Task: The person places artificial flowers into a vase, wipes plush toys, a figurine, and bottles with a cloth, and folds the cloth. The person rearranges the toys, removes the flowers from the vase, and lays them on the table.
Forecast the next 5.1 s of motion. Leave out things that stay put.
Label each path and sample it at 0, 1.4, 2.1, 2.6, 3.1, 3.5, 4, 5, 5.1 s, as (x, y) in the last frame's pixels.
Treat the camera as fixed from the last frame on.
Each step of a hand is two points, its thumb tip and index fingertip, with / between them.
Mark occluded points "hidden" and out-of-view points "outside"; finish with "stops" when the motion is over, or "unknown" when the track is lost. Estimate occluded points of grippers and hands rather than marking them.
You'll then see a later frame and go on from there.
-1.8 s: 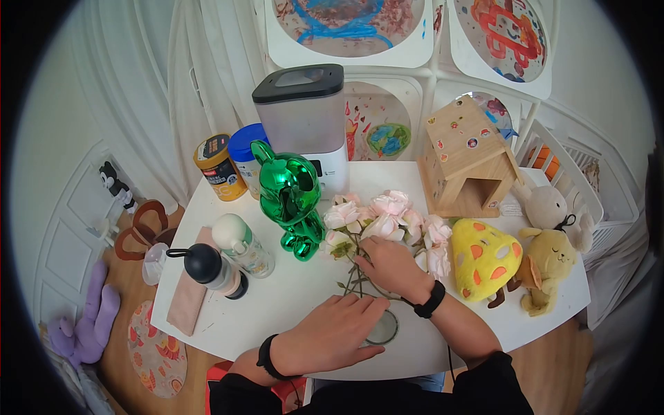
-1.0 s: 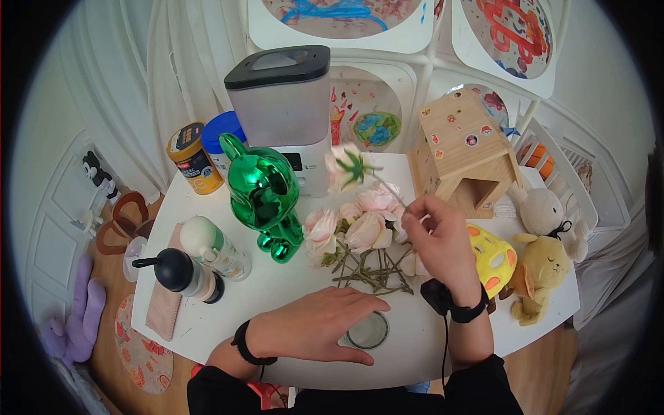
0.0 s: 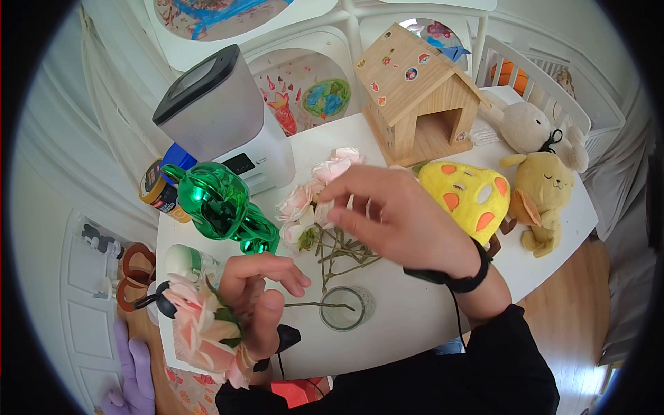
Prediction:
pink artificial rose: (211, 325) (258, 306) stops
pink artificial rose: hidden hidden hidden hidden (342, 213) (271, 123) (314, 167) (289, 253) (289, 253)
left hand: (277, 305)/(280, 263) (334, 313)/(333, 306) (299, 356)/(335, 337) (313, 360)/(341, 337) (345, 322)/(360, 298) (339, 301)/(357, 297) (323, 316)/(323, 294) (338, 302)/(363, 295) (337, 300)/(364, 292)
right hand: (336, 218)/(327, 204) (344, 167)/(342, 175) (338, 213)/(331, 207) (347, 200)/(341, 195) (361, 160)/(359, 179) (370, 174)/(348, 145) (342, 287)/(324, 277) (348, 211)/(350, 199) (342, 213)/(344, 192)

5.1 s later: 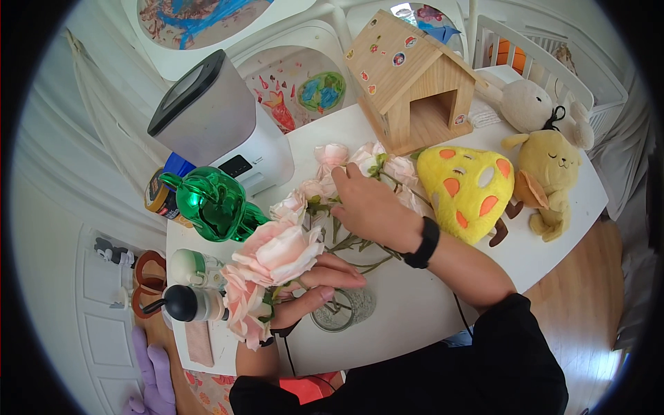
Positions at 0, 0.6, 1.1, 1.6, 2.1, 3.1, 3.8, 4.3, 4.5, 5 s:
pink artificial rose: hidden (335, 158) (450, 106) (306, 278) (263, 253) (263, 253) (263, 253) hidden hidden hidden
pink artificial rose: hidden hidden (386, 209) hidden hidden (355, 230) (415, 64) (278, 251) (290, 263) (280, 254)
clear glass vase: (343, 307) (340, 303) (334, 301) (339, 310) (342, 303) (322, 295) (315, 295) (320, 300) (321, 302) (325, 305)
left hand: (332, 295)/(359, 287) (325, 287)/(351, 276) (322, 278)/(343, 274) (291, 270)/(307, 264) (295, 278)/(305, 275) (294, 274)/(301, 281) (279, 272)/(316, 268) (291, 284)/(294, 264) (288, 285)/(291, 262) (277, 287)/(281, 260)
right hand: (339, 207)/(339, 185) (355, 168)/(351, 158) (516, 138)/(464, 73) (344, 268)/(327, 265) (354, 197)/(339, 193) (350, 149)/(348, 144) (326, 198)/(322, 122) (301, 290)/(289, 275) (320, 303)/(300, 284) (292, 281)/(282, 252)

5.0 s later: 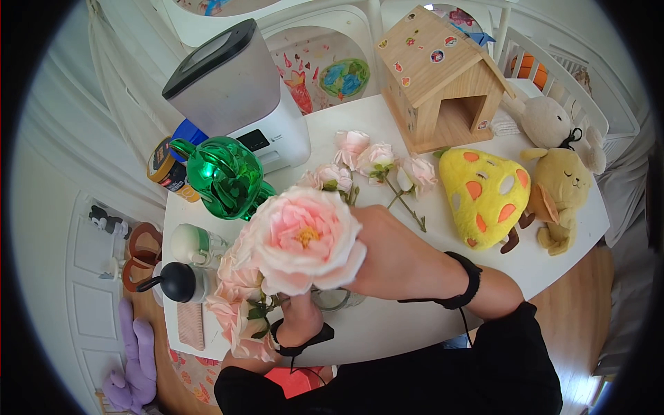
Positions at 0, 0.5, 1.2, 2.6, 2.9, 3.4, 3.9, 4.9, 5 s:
pink artificial rose: (306, 239) (271, 241) (271, 241) (271, 241) (271, 241) (271, 241) (271, 241) hidden hidden
pink artificial rose: hidden hidden (326, 200) (320, 186) (315, 206) (352, 253) (338, 247) (330, 205) (330, 205)
pink artificial rose: hidden hidden hidden hidden hidden hidden hidden (410, 67) (521, 93)
clear glass vase: (337, 297) (343, 289) (348, 288) (335, 290) (338, 292) (343, 296) (338, 295) (344, 281) (343, 281)
left hand: (289, 273)/(294, 245) (315, 272)/(330, 269) (311, 265)/(327, 276) (299, 270)/(293, 243) (291, 278)/(281, 261) (294, 325)/(287, 307) (303, 347)/(304, 331) (310, 267)/(311, 258) (301, 268)/(303, 259)
right hand: (318, 270)/(310, 237) (344, 237)/(316, 202) (358, 244)/(355, 239) (333, 263)/(337, 252) (339, 274)/(345, 259) (354, 281)/(328, 236) (347, 264)/(319, 236) (387, 131)/(380, 126) (443, 119)/(421, 118)

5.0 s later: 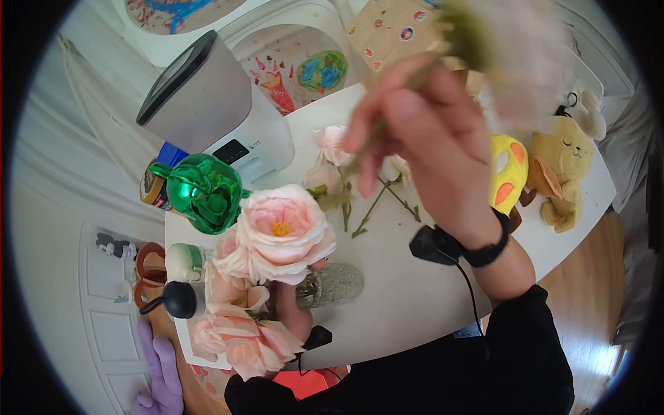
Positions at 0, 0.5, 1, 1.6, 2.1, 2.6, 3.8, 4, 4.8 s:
pink artificial rose: (498, 57) (286, 298) (286, 317) (233, 231) stops
pink artificial rose: (324, 183) (324, 183) (324, 183) (330, 187) (319, 150) (404, 93) (290, 286) (303, 239) (311, 217)
left hand: (285, 277)/(289, 267) (265, 274)/(273, 261) (283, 272)/(292, 259) (292, 271)/(299, 262) (273, 252)/(287, 250) (282, 273)/(281, 253) (278, 264)/(274, 242) (292, 288)/(289, 267) (276, 265)/(275, 245)
right hand: (393, 104)/(370, 106) (334, 297)/(312, 272) (327, 321)/(303, 305) (319, 196)/(328, 189) (305, 205)/(308, 200) (310, 232)/(323, 207) (304, 285)/(286, 260) (294, 283)/(276, 249) (340, 150)/(338, 126)

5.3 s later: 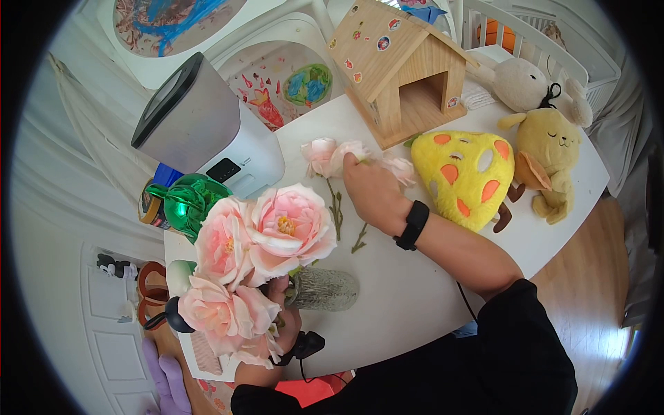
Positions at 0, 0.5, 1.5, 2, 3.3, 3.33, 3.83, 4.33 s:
pink artificial rose: (320, 158) (321, 163) (350, 268) (303, 312) (295, 301) stops
pink artificial rose: (350, 156) (350, 156) (350, 156) (350, 156) (354, 151) (351, 152) (316, 120) (556, 143)
right hand: (363, 189)/(355, 174) (334, 204)/(327, 193) (308, 316)/(284, 276) (318, 321)/(299, 296) (359, 190)/(357, 181) (359, 190)/(356, 179) (332, 161)/(332, 155) (477, 222)/(435, 177)

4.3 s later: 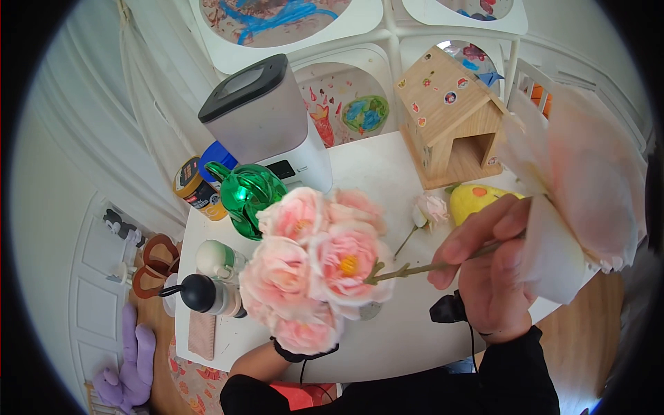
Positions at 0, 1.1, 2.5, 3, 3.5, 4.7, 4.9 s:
pink artificial rose: (565, 202) (615, 229) (358, 246) (346, 260) (344, 259) (356, 244) (356, 244)
pink artificial rose: (430, 211) hidden hidden hidden hidden (477, 178) (509, 167)
right hand: (522, 237)/(502, 212) (566, 254)/(545, 226) (379, 282)/(343, 242) (365, 287)/(336, 255) (360, 302)/(335, 249) (466, 197)/(481, 161) (502, 186)/(522, 147)

